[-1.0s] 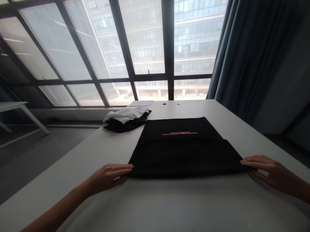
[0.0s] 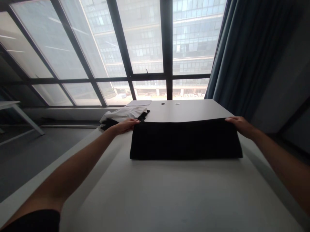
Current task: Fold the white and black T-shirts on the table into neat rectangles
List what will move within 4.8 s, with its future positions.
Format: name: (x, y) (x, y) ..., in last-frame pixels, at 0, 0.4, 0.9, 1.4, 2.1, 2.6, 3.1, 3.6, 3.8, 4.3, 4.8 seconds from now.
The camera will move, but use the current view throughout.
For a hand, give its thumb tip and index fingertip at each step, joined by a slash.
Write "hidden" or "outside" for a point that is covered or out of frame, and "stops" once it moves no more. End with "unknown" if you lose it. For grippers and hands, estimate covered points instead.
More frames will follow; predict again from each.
right hand: (224, 120)/(222, 122) (214, 125)/(214, 125) (212, 125)/(215, 124) (189, 133)/(189, 128) (180, 141)/(180, 134) (194, 129)/(197, 124) (204, 127)/(208, 124) (204, 128)/(207, 126) (205, 127)/(207, 122) (188, 134)/(188, 128) unknown

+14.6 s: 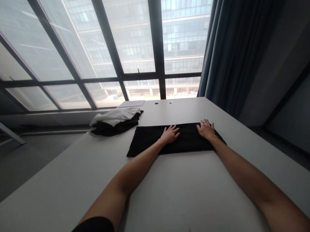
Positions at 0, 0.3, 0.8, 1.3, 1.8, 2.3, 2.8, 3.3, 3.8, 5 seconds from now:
right hand: (198, 124)/(200, 121) (186, 127)/(185, 120) (183, 132)/(183, 127) (185, 129)/(186, 124) (199, 124)/(201, 121) (197, 126)/(199, 123) (197, 126)/(199, 123) (197, 126)/(200, 123) (185, 131)/(184, 125) unknown

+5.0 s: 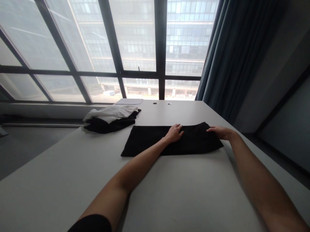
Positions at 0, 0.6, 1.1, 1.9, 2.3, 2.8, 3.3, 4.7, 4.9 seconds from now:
black T-shirt with pink lettering: hidden (165, 140) (161, 134) (148, 140) stops
left hand: (184, 132)/(184, 126) (181, 129)/(182, 127) (164, 115)/(164, 113) (137, 134)/(137, 130) (136, 126)/(133, 126) (144, 128)/(143, 124) (149, 135)/(147, 127) (137, 136)/(130, 136) (138, 134)/(133, 134)

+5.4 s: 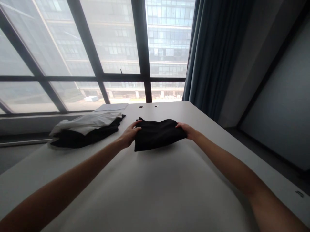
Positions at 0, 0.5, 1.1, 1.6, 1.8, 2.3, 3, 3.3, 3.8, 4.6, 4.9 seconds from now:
black T-shirt with pink lettering: (158, 134) (196, 125) (203, 123) stops
left hand: (142, 128)/(142, 120) (186, 121)/(181, 116) (194, 122)/(187, 115) (198, 136)/(202, 131) (197, 135)/(200, 130) (178, 127)/(179, 124) (158, 136)/(161, 133) (138, 156)/(142, 149) (141, 157)/(144, 148) (141, 158)/(144, 149) unknown
right hand: (176, 128)/(172, 125) (210, 121)/(213, 122) (219, 123)/(222, 121) (204, 125)/(202, 125) (202, 127)/(200, 126) (184, 120)/(185, 113) (162, 129)/(163, 126) (159, 134)/(159, 131) stops

